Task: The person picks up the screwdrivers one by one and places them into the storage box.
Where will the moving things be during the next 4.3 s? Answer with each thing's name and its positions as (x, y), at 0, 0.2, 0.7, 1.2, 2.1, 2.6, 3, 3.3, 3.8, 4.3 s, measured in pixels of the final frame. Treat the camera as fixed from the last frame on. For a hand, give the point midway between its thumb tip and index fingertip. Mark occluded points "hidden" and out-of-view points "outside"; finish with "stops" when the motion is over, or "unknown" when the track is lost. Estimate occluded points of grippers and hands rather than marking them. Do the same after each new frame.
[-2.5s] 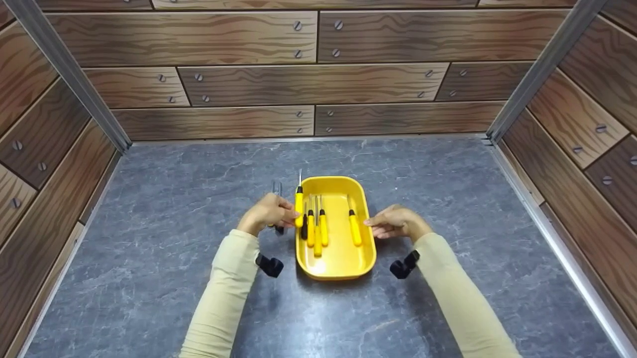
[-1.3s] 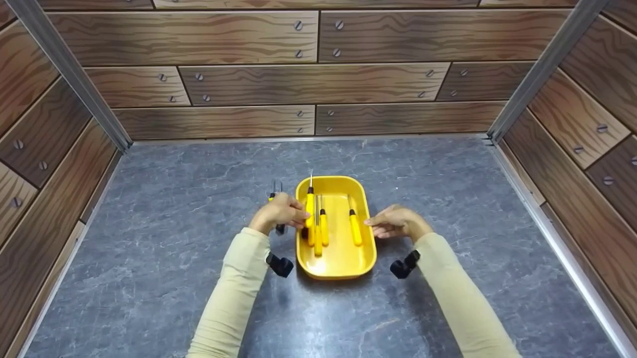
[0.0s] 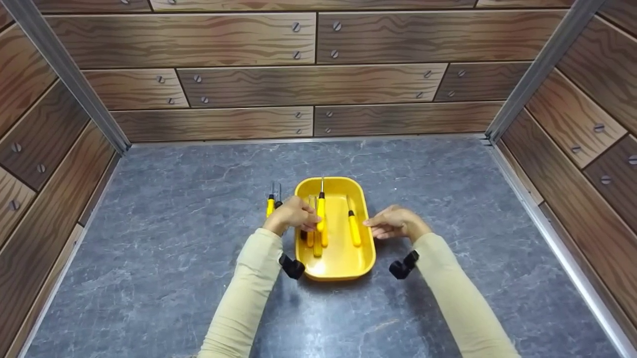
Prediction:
yellow-handled screwdriver: (321, 207) (323, 207) (327, 208) (332, 210) (335, 213) (336, 216) (338, 217) (338, 218) (345, 222) (346, 222)
left hand: (330, 224) (331, 225) (337, 226) (341, 228) (344, 229) (347, 232) (347, 233) (349, 233) stops

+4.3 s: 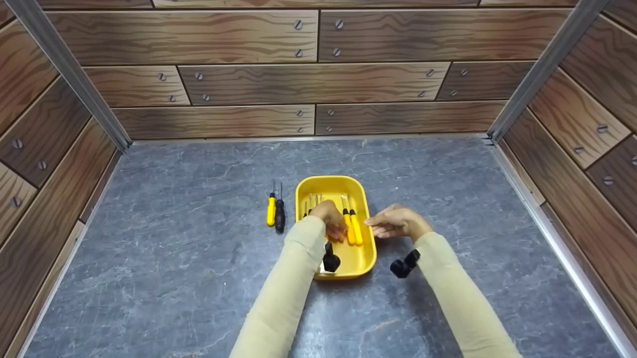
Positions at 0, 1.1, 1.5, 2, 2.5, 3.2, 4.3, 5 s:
left hand: (354, 234) (347, 223) (339, 216) (315, 208) (301, 207) (293, 207) (278, 217) (283, 218)

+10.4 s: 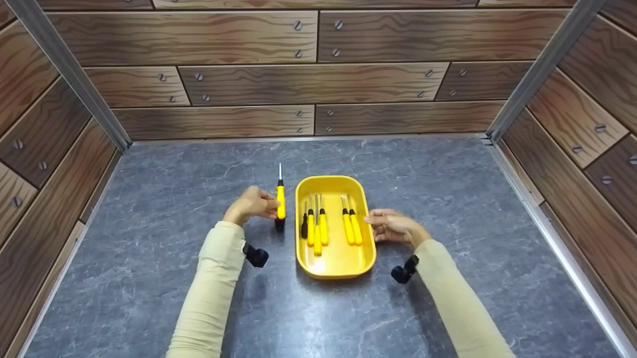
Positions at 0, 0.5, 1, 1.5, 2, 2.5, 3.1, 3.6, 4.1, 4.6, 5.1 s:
yellow-handled screwdriver: (281, 194) (285, 193) (291, 194) (295, 194) (302, 196) (307, 197) (313, 199) (319, 201) (324, 204) (330, 206) (331, 207)
left hand: (291, 209) (295, 208) (300, 209) (305, 210) (310, 211) (315, 212) (322, 215) (327, 217) (331, 220) (337, 220) (340, 223)

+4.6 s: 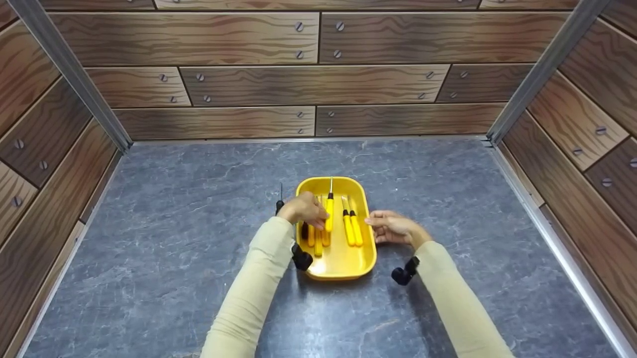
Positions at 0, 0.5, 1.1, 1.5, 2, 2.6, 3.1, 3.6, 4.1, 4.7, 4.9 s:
yellow-handled screwdriver: (330, 207) (332, 209) (333, 212) (333, 214) (338, 217) stops
left hand: (337, 222) (340, 224) (339, 225) (339, 224) (343, 229) (346, 231) (345, 234) (343, 225) (342, 223) (341, 218) (339, 217)

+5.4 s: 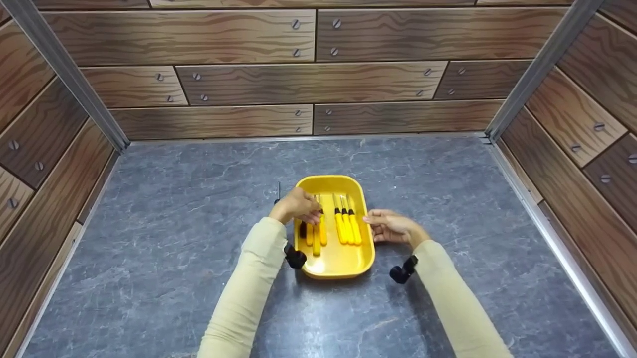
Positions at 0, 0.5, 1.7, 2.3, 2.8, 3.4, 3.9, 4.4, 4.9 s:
left hand: (331, 213) (318, 208) (296, 211) (288, 215) (286, 218) stops

